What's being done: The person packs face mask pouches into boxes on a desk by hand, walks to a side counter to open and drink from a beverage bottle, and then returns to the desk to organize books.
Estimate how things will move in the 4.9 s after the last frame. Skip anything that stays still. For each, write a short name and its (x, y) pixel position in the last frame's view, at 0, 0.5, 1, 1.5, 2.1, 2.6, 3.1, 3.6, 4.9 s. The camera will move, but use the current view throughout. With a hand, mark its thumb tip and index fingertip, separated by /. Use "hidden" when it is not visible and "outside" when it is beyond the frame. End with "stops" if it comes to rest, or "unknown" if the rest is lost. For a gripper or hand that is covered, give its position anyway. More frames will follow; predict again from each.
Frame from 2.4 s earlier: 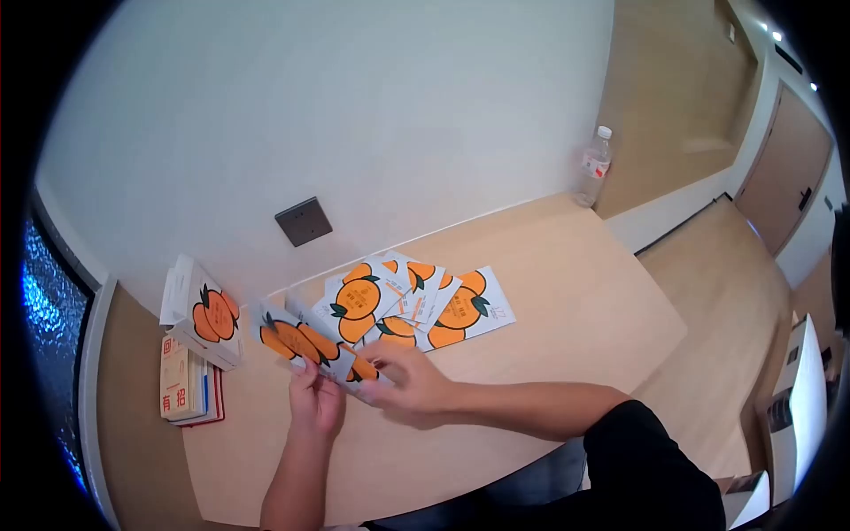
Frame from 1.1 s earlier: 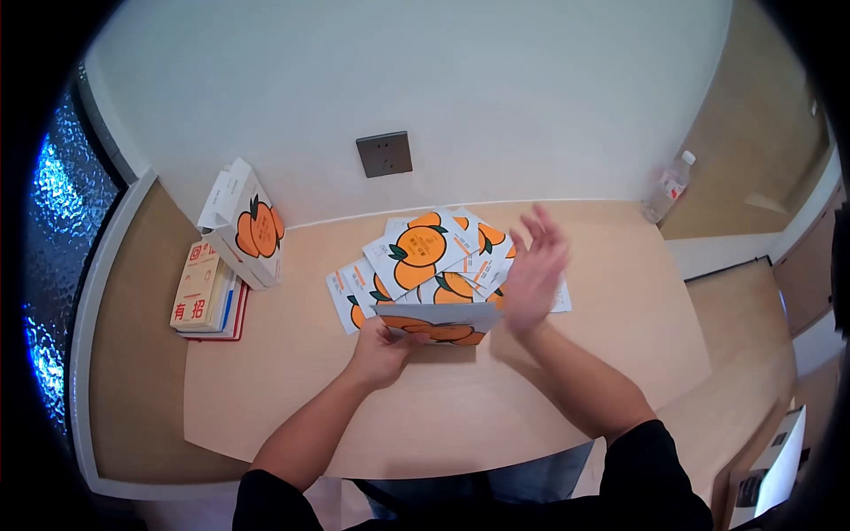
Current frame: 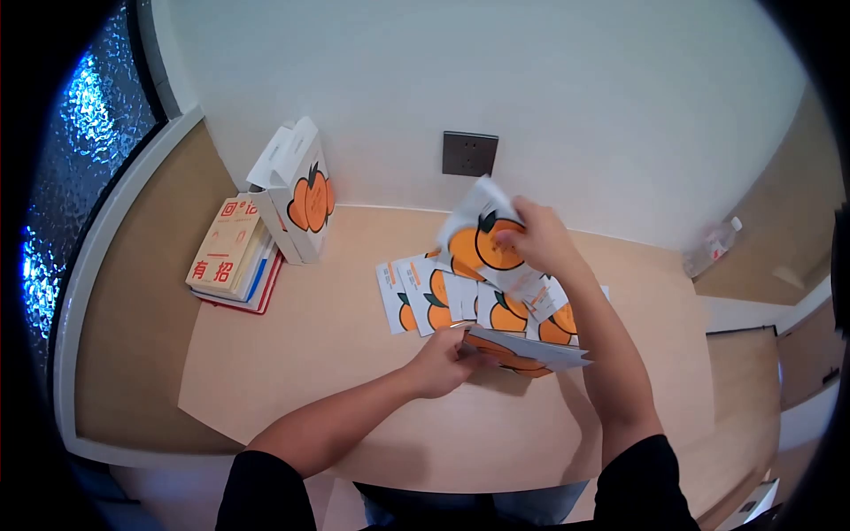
stack of orange-print face mask pouches: (523, 353) (506, 317) (505, 341) (519, 353) (511, 349) (499, 343) (513, 349) (513, 360) (520, 386)
orange-print face mask pouch: (489, 242) (520, 297) hidden hidden hidden hidden hidden hidden hidden
orange-print face mask pouch: hidden (501, 255) (501, 255) (482, 253) (556, 230) hidden hidden hidden hidden
orange-print face mask pouch: hidden hidden hidden hidden hidden (573, 294) (573, 294) hidden (541, 270)
left hand: (490, 358)/(498, 346) (483, 345)/(469, 309) (495, 359)/(497, 342) (498, 364)/(501, 351) (495, 363)/(495, 349) (491, 358)/(488, 338) (501, 369)/(501, 341) (505, 377)/(504, 365) (503, 391)/(516, 372)
right hand: (502, 241)/(512, 216) (562, 327)/(522, 313) (546, 342)/(522, 319) (486, 268)/(507, 238) (568, 241)/(578, 235) (547, 362)/(510, 342) (560, 371)/(525, 335) (531, 270)/(555, 260) (557, 283)/(580, 268)

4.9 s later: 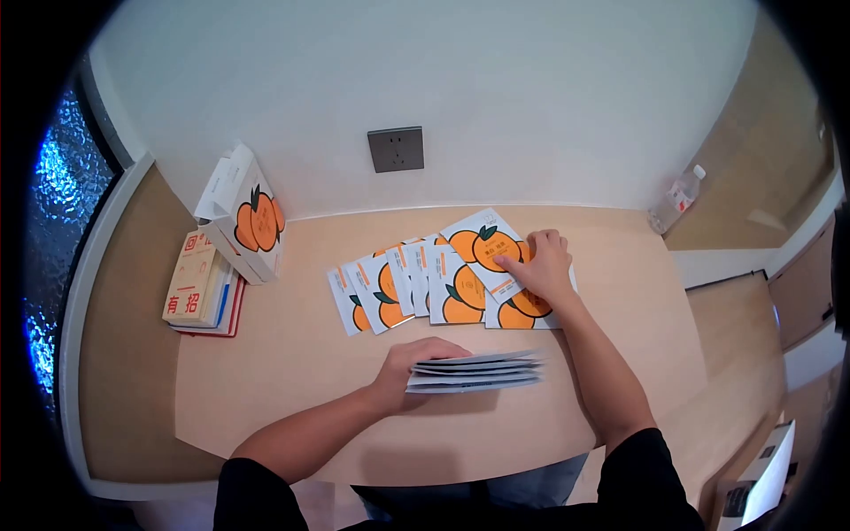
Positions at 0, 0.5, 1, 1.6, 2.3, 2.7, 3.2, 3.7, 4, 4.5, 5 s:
stack of orange-print face mask pouches: (474, 372) (465, 354) (467, 343) (472, 348) (471, 340) (469, 346) (471, 347) (476, 347) (474, 342) (466, 343) (461, 352)
orange-print face mask pouch: (489, 251) (509, 275) hidden hidden hidden hidden hidden hidden hidden hidden hidden
orange-print face mask pouch: (523, 304) (523, 304) (538, 285) (524, 286) hidden hidden hidden hidden hidden hidden hidden
orange-print face mask pouch: (458, 292) (458, 292) (458, 292) (458, 292) (477, 278) (480, 279) (548, 218) (501, 315) hidden hidden hidden
left hand: (458, 379)/(466, 357) (445, 355)/(433, 306) (457, 364)/(460, 352) (458, 366)/(443, 309) (454, 371)/(455, 353) (455, 372)/(456, 360) (455, 371)/(457, 345) (452, 376)/(460, 361) (450, 364)/(436, 328) (457, 373)/(434, 329) (430, 369)/(422, 337)
right hand: (509, 262)/(531, 243) (493, 314)/(494, 287) (526, 328)/(527, 292) (556, 282)/(555, 275) (503, 288)/(530, 268) (513, 282)/(525, 250) (589, 219)/(587, 208) (527, 241)/(506, 240) (594, 267)/(521, 245) (472, 363)/(481, 326) (467, 374)/(478, 338)

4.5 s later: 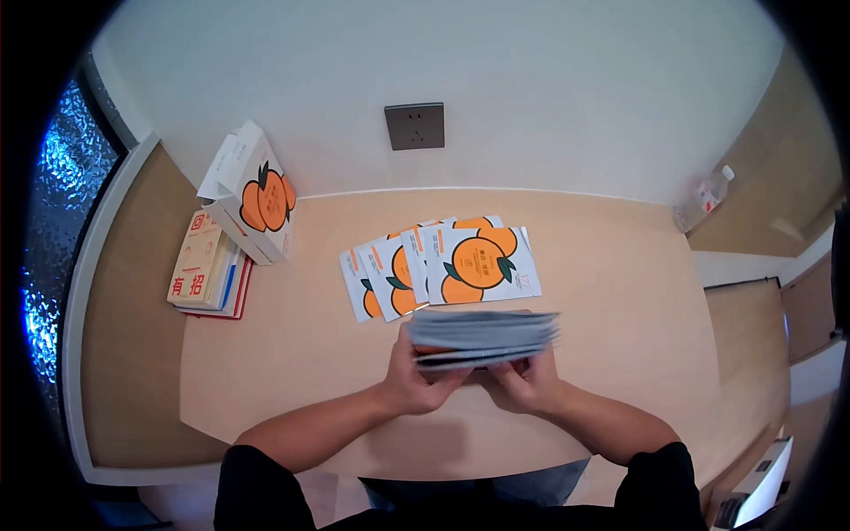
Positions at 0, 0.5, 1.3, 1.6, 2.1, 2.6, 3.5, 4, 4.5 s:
stack of orange-print face mask pouches: (482, 339) (476, 350) (492, 336) (495, 339) (521, 337) (567, 280) (623, 252) (649, 248) (735, 200)
open orange-print face mask box: (258, 195) (258, 195) (258, 195) (259, 194) (297, 210) (426, 322) (466, 261) (544, 338) (546, 356)
left hand: (470, 369)/(449, 323) (443, 368)/(436, 332) (399, 327)/(382, 279) (234, 196)/(204, 187) (276, 211)/(269, 214) (387, 477)/(377, 504) (441, 284)/(451, 266) (516, 383)/(532, 395) (486, 421)/(553, 390)
right hand: (487, 361)/(499, 321) (482, 373)/(496, 335) (480, 370)/(487, 327) (486, 366)/(488, 336) (518, 359)/(518, 332) (568, 293)/(570, 275) (619, 269)/(622, 253) (642, 262)/(650, 248) (746, 241)/(740, 183)

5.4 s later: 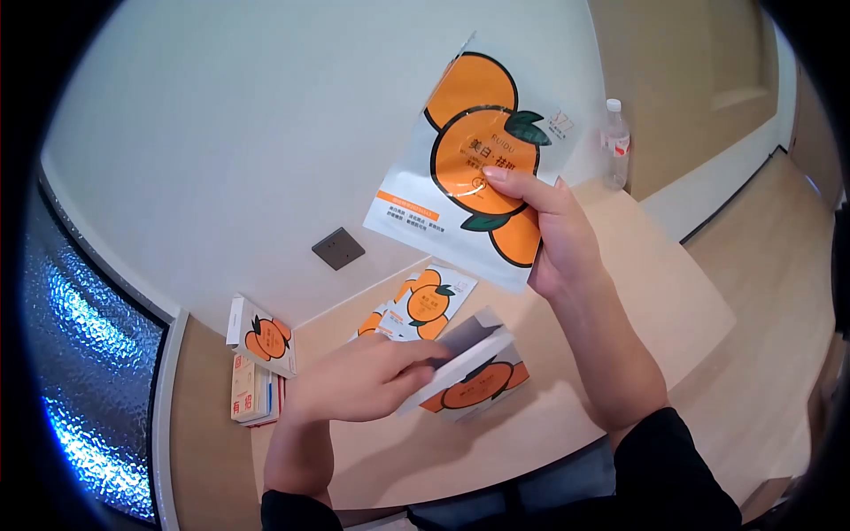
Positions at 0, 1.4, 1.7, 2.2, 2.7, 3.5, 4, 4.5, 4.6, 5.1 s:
stack of orange-print face mask pouches: (475, 166) (480, 163) (468, 171) (424, 225) (423, 237) (423, 240) (426, 239) (419, 236) stops
open orange-print face mask box: (467, 372) (502, 361) (496, 361) (472, 363) (446, 370) (445, 363) (426, 362) stops
left hand: (434, 376)/(436, 363) (491, 407)/(504, 298) (484, 380)/(511, 302) (463, 399)/(455, 353) (423, 386)/(423, 366) (411, 381)/(419, 374) (396, 376)/(409, 355) stops
right hand: (497, 170)/(486, 154) (497, 180)/(492, 150) (478, 186)/(477, 158) (432, 233)/(433, 210) (436, 251)/(429, 224) (432, 253)/(429, 228) (441, 238)/(433, 221) (431, 243)/(429, 218) (424, 248)/(423, 222) (424, 248)/(430, 218)

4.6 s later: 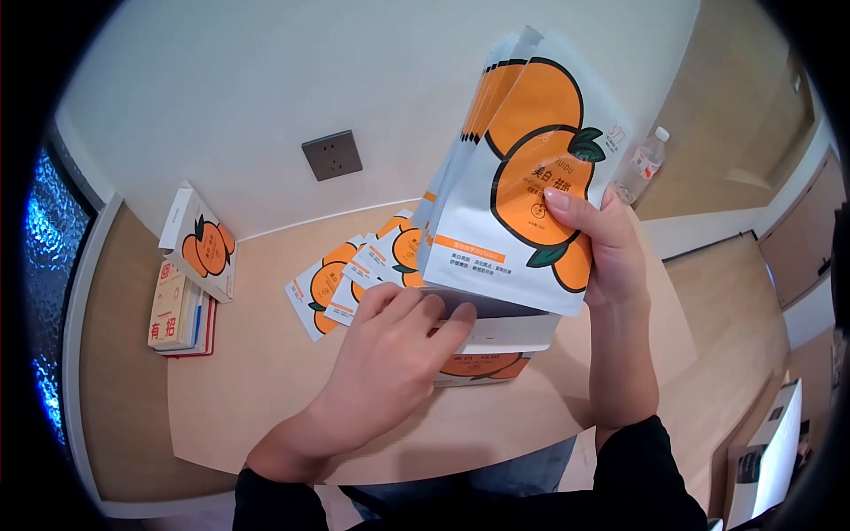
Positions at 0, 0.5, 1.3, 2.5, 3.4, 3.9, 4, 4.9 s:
stack of orange-print face mask pouches: (526, 177) (540, 175) (516, 181) (523, 172) (494, 185) (473, 178) (474, 172) (467, 198)
open orange-print face mask box: (491, 341) (492, 337) (508, 338) (426, 335) stops
left hand: (431, 342)/(461, 313) (425, 345)/(462, 316) (437, 361)/(470, 344) (482, 358)/(371, 202) (441, 303)/(384, 231) (431, 282)/(373, 233) (432, 287)/(371, 235) (429, 323)/(373, 259)
right hand: (555, 192)/(539, 159) (560, 192)/(553, 159) (539, 193)/(530, 164) (528, 224)/(536, 173) (493, 262)/(503, 220) (471, 313)/(489, 209) (467, 310)/(483, 226) (470, 301)/(474, 229)

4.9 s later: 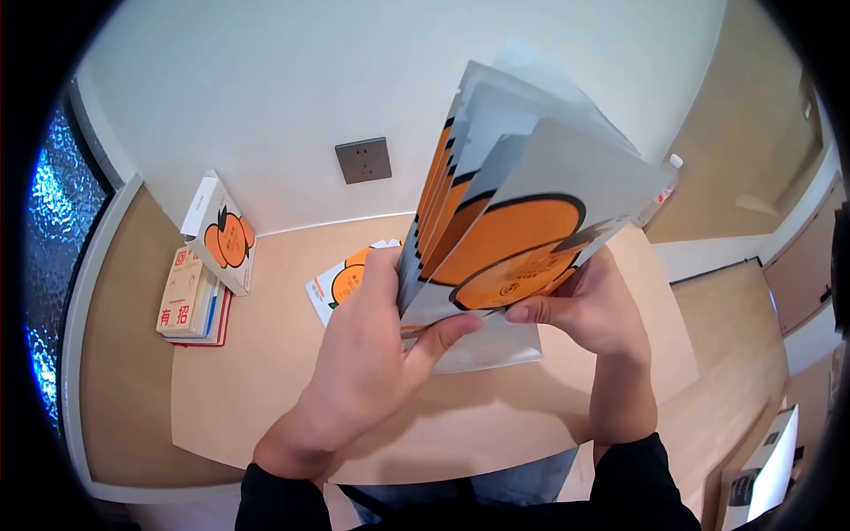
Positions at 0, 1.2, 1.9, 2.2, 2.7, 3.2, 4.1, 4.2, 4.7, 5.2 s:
stack of orange-print face mask pouches: (511, 212) (486, 210) (488, 211) (488, 212) (489, 213) (487, 219) (483, 210) (483, 211) (477, 220) (479, 221)
left hand: (470, 324)/(419, 261) (454, 320)/(434, 275) (440, 309)/(434, 273) (452, 302)/(440, 266) (453, 304)/(442, 267) (451, 298)/(438, 258) (444, 287)/(414, 226) (445, 284)/(413, 223) (445, 293)/(418, 230) (442, 287)/(412, 224)
right hand: (508, 306)/(514, 240) (502, 300)/(501, 261) (502, 291)/(499, 254) (503, 297)/(502, 255) (500, 283)/(500, 249) (500, 290)/(502, 247) (503, 279)/(503, 240) (500, 280)/(503, 238) (497, 282)/(515, 225) (502, 285)/(516, 210)

